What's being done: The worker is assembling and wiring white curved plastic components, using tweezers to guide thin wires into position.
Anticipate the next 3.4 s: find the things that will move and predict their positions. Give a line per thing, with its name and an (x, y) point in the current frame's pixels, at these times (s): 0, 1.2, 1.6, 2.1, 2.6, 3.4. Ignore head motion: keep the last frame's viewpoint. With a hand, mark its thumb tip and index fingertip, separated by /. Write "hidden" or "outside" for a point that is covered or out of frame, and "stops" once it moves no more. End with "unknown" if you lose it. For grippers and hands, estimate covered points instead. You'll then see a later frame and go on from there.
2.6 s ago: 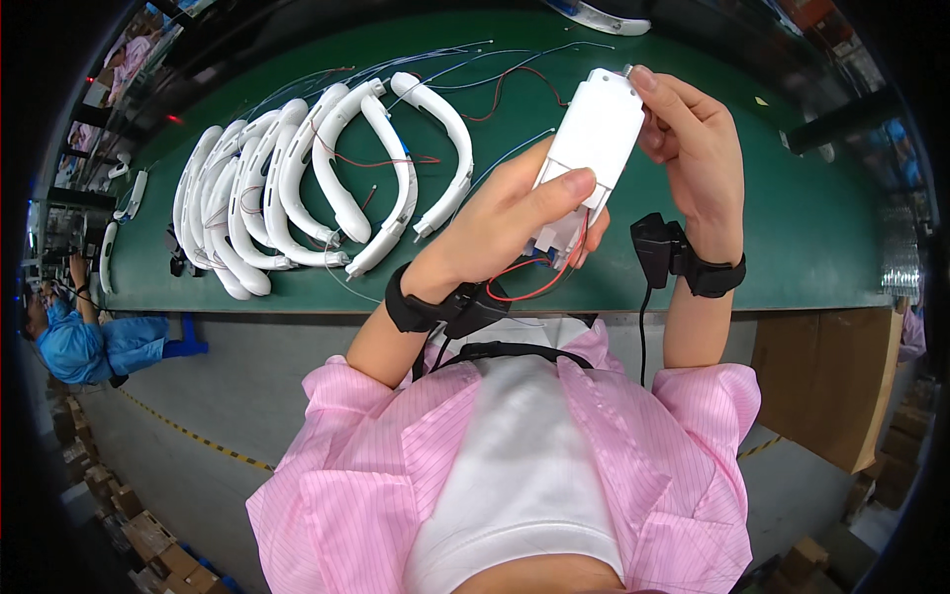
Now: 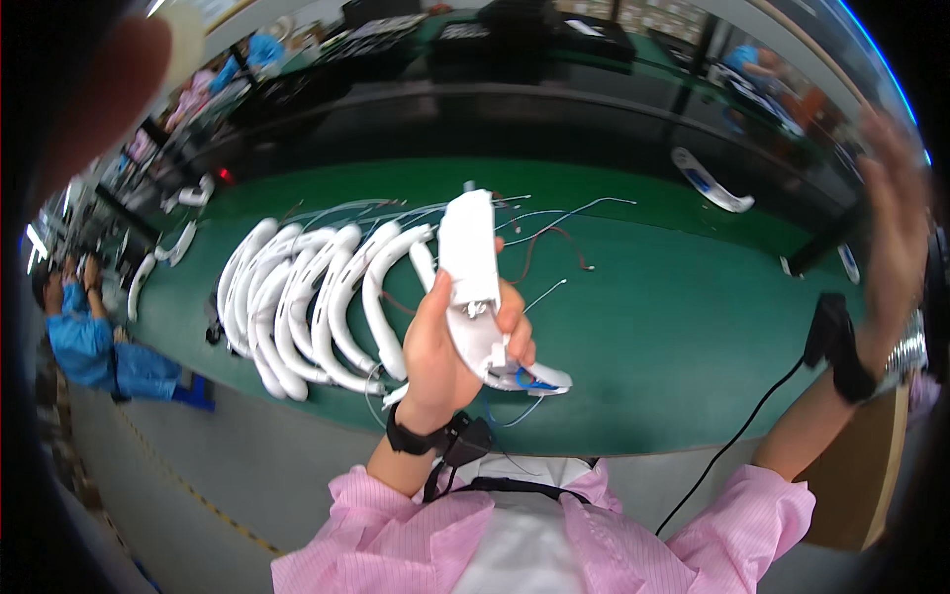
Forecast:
white curved housing with blue battery: (475, 290) (498, 254) (553, 261) (540, 283) (522, 308) (540, 332)
white curved housing with blue battery: (708, 187) (649, 338) stops
left hand: (437, 270)/(501, 239) (447, 167)/(487, 171) (509, 177)/(551, 191) (514, 217)/(557, 219) (496, 300)/(534, 265) (537, 346)/(547, 287)
right hand: (838, 151)/(838, 114) (676, 345)/(673, 325) (556, 423)/(558, 415) (833, 297)/(809, 278) (581, 392)/(567, 392) (591, 411)/(594, 402)

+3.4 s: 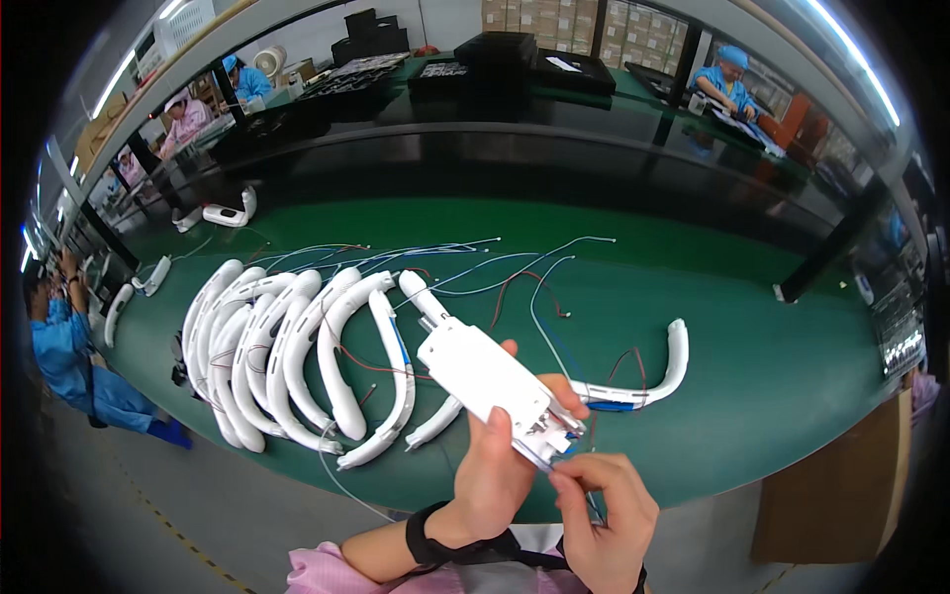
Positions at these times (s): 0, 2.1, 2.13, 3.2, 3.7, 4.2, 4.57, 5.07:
white curved housing with blue battery: (502, 389) (532, 291) (541, 276) (668, 232) (668, 232) (668, 232) (714, 244) (768, 219)
left hand: (496, 409)/(509, 336) (491, 177)/(559, 215) (472, 172)/(521, 190) (124, 552)/(114, 515) outside (44, 245)/(136, 140) unknown
right hand: (567, 478)/(570, 468) (528, 441)/(545, 386) (549, 417)/(566, 367) unknown

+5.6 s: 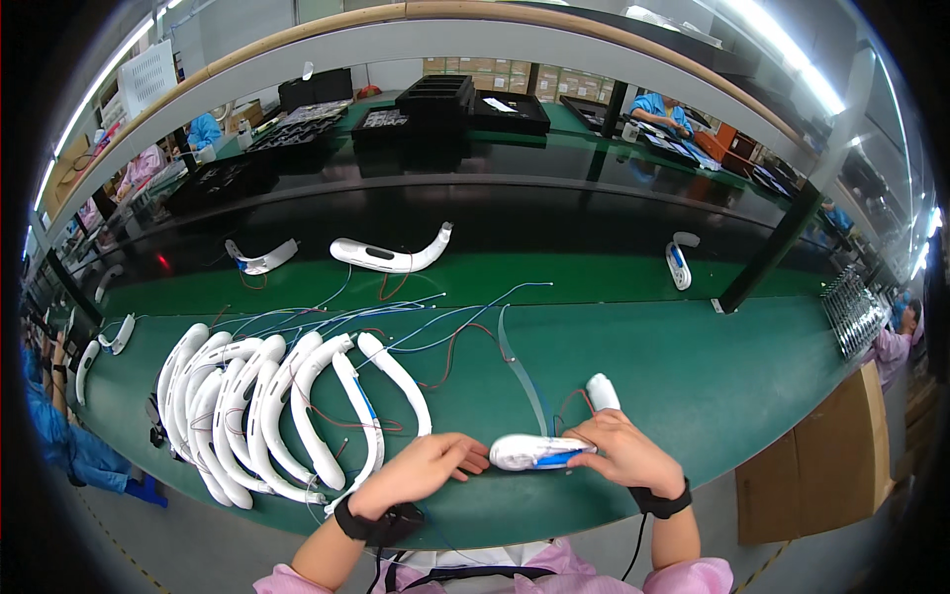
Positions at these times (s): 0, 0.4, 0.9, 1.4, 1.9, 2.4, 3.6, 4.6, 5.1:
white curved housing with blue battery: (564, 447) (522, 449) (500, 423) (440, 418) (429, 439) (451, 473) (493, 478) (486, 464) (393, 446)
left hand: (480, 450)/(493, 456) (526, 467)/(548, 465) (499, 439)/(528, 403) (409, 440)/(486, 402) (388, 484)/(474, 426) (503, 506)/(508, 455) (556, 525)/(563, 466) (497, 528)/(515, 500) (396, 477)/(432, 464)
right hand: (573, 464)/(570, 443) (567, 430)/(551, 419) (664, 394)/(642, 376) (555, 482)/(542, 471) (515, 492)/(502, 484) (516, 488)/(512, 490) (556, 480)/(559, 470) (555, 344)/(541, 359) (636, 252)/(641, 255)

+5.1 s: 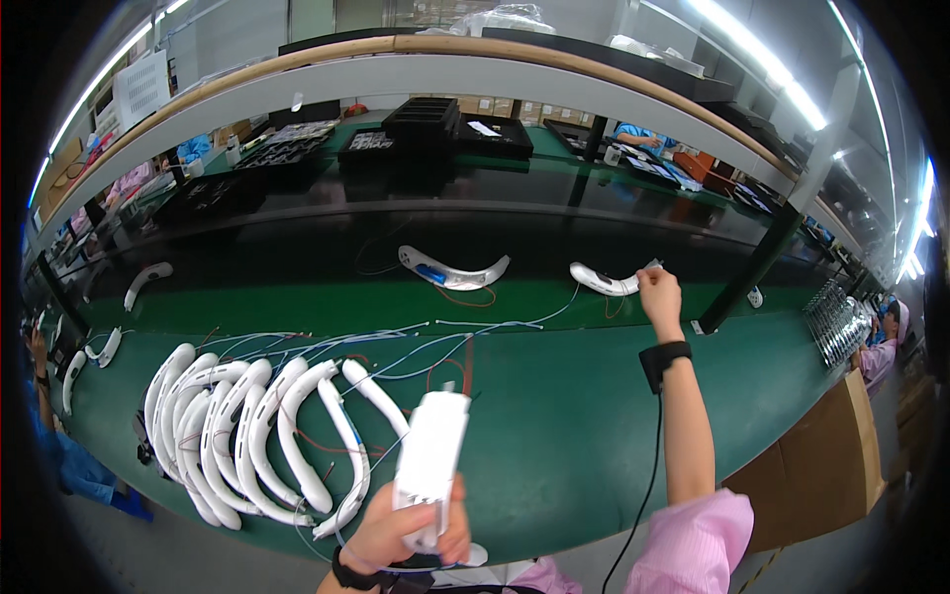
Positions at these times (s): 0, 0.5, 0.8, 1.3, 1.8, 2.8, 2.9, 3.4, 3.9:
white curved housing with blue battery: (427, 478) (346, 459) (318, 454) (311, 486) (326, 475) (453, 392) (455, 392) (428, 453) (411, 457)
white curved housing with dark slot: (612, 284) (611, 276) (432, 388) (364, 448) stops
white curved housing with blue battery: (453, 276) (453, 276) (453, 276) (453, 276) (489, 297) (477, 460) stops
left hand: (428, 511)/(461, 494) (334, 486)/(374, 473) (294, 471)/(337, 458) (268, 474)/(329, 471) (284, 435)/(348, 434) (416, 354)/(459, 360) (417, 354)/(459, 357) (393, 437)/(465, 424) (366, 458)/(418, 414)
right hand: (630, 275)/(635, 278) (586, 294)/(591, 272) (499, 462)/(495, 429) (487, 375)/(475, 349) (524, 314)/(520, 299) (426, 535)/(419, 510) (431, 531)/(425, 511) (656, 451)/(641, 455) (490, 539)/(480, 533)

